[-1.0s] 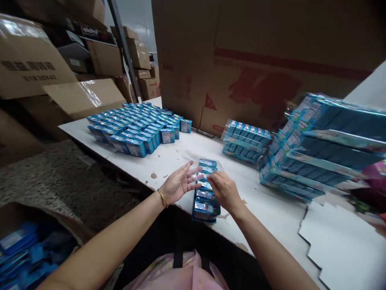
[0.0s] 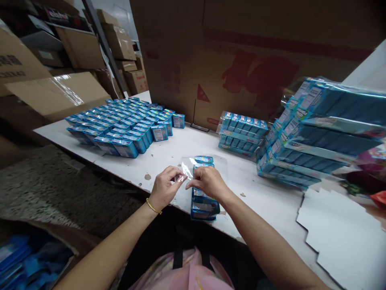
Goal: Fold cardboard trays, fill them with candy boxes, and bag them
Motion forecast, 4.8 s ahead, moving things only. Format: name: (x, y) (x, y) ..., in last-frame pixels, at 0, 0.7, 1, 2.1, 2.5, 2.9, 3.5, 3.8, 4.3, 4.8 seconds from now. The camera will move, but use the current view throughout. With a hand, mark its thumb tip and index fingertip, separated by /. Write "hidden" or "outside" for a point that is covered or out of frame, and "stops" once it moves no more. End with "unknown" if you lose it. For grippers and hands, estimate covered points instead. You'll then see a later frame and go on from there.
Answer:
clear plastic bag: (202, 165) (207, 106) (200, 126) (194, 153) (192, 149) (193, 149) (196, 148) (202, 145) (203, 152) (203, 159)
left hand: (184, 177)/(186, 176) (178, 118)/(162, 104) (188, 141)/(190, 142) (184, 174)/(182, 161) (188, 167)/(190, 162) (192, 163)/(193, 161) (195, 157)/(194, 159) (194, 156)/(194, 158) (189, 175)/(190, 173) (189, 180)/(185, 184)
right hand: (188, 181)/(197, 182) (234, 132)/(237, 121) (214, 144)/(215, 144) (213, 173)/(214, 167) (212, 168)/(208, 165) (215, 165)/(211, 166) (214, 163)/(210, 164) (215, 162)/(212, 165) (216, 176)/(214, 177) (215, 182)/(215, 186)

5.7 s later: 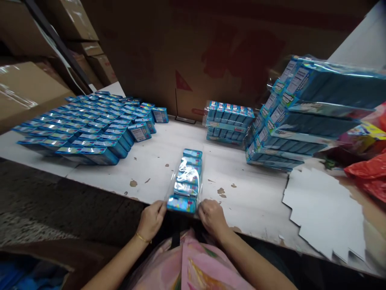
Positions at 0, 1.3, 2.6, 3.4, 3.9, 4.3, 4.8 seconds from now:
clear plastic bag: (187, 179) (179, 175) (169, 173) (165, 173) (164, 175) (166, 173) (166, 172)
tray of blue candy boxes: (187, 181) (177, 177) (163, 179) (156, 181) (154, 183) (158, 180) (158, 179)
left hand: (166, 206)/(166, 213) (168, 205)/(167, 208) (145, 195)/(148, 190) (152, 211)/(155, 197) (152, 211)/(157, 197) (150, 197)/(149, 188) (147, 197)/(145, 188)
right hand: (201, 208)/(202, 213) (189, 208)/(187, 202) (175, 191)/(178, 194) (165, 204)/(163, 196) (155, 190)/(156, 192) (166, 205)/(154, 193) (163, 201)/(156, 189)

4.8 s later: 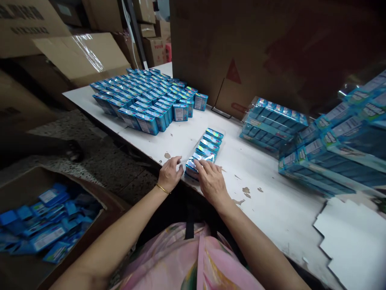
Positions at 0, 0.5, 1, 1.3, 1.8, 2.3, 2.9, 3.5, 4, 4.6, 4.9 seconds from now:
clear plastic bag: (205, 151) (205, 151) (204, 152) (204, 152) (203, 154) (202, 156) (207, 167) (209, 168) (207, 168) stops
tray of blue candy boxes: (205, 151) (205, 152) (204, 153) (204, 153) (203, 155) (202, 156) (206, 167) (208, 168) (207, 168) (206, 167) (204, 167)
left hand: (182, 168)/(182, 159) (180, 167)/(183, 164) (181, 165)/(182, 162) (183, 168)/(183, 161) (178, 163)/(182, 163) (185, 178)/(182, 168) (173, 164)/(178, 159) (178, 168)/(181, 158) (175, 151)/(181, 152) (161, 151)/(162, 152) (177, 161)/(175, 164)
right hand: (199, 174)/(195, 162) (199, 178)/(195, 172) (199, 174)/(196, 173) (199, 178)/(194, 170) (204, 173)/(201, 175) (210, 161)/(209, 155) (237, 161)/(232, 164) (243, 159)/(231, 164) (235, 165)/(229, 166) (236, 165)/(233, 162) (239, 162)/(238, 164)

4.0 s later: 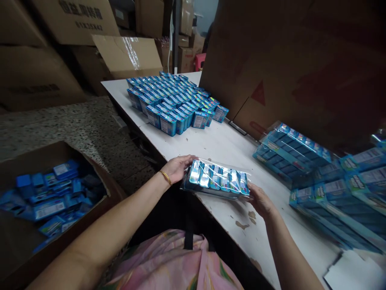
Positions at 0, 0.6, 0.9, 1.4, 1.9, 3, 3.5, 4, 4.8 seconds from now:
clear plastic bag: (217, 179) (215, 179) (215, 179) (218, 173) (212, 172) (227, 167) (326, 115) (326, 124) (326, 124)
tray of blue candy boxes: (217, 179) (215, 178) (215, 178) (218, 173) (212, 171) (227, 166) (326, 115) (326, 124) (326, 124)
white cardboard tray blank: (358, 274) (358, 274) (358, 274) (358, 274) (358, 274) (358, 274) (358, 274) (358, 274) outside
left hand: (192, 156)/(197, 157) (179, 152)/(179, 154) (193, 166)/(190, 169) (196, 156)/(194, 157) (188, 157)/(192, 164) (216, 140)/(211, 142) (317, 82)/(313, 86) (290, 100)/(283, 101) (226, 193)/(225, 191)
right hand: (248, 184)/(241, 183) (249, 184)/(245, 180) (253, 182)/(250, 183) (262, 179)/(257, 183) (246, 188)/(241, 189) (276, 168)/(274, 172) outside (371, 196)/(370, 187) outside

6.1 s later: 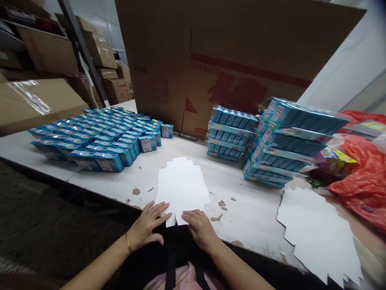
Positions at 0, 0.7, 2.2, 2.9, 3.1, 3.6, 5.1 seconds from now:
white cardboard tray blank: (182, 188) (190, 195) (190, 191) (187, 183) (187, 182) (189, 184) (193, 224)
left hand: (164, 227)/(171, 213) (176, 212)/(174, 217) (192, 212)/(190, 214) (193, 214)/(188, 216) (187, 210)/(187, 213) (192, 213)/(189, 214) (179, 194)/(192, 189)
right hand: (190, 224)/(181, 217) (189, 246)/(186, 224) (202, 238)/(197, 212) (203, 211)/(196, 207) (203, 209)/(196, 204) (199, 216)/(196, 215) (201, 190)/(196, 190)

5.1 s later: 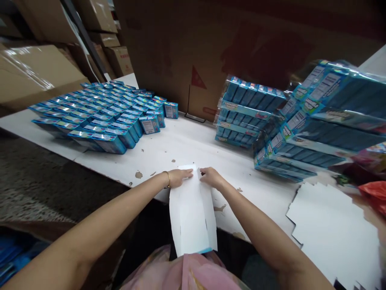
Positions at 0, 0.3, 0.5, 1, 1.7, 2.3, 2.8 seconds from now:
white cardboard tray blank: (192, 212) (194, 214) (192, 214) (190, 215) (189, 218) (190, 222) (189, 204)
left hand: (180, 181)/(194, 177) (187, 182)/(193, 180) (186, 178)/(185, 183) (186, 182)/(180, 179) (184, 182)/(178, 178) (180, 185)/(181, 181) (185, 196)/(185, 176)
right hand: (203, 179)/(198, 178) (198, 179)/(194, 180) (196, 182)/(192, 180) (194, 182)/(194, 180) (191, 184)/(193, 178) (190, 191)/(188, 185) (202, 180)/(200, 176)

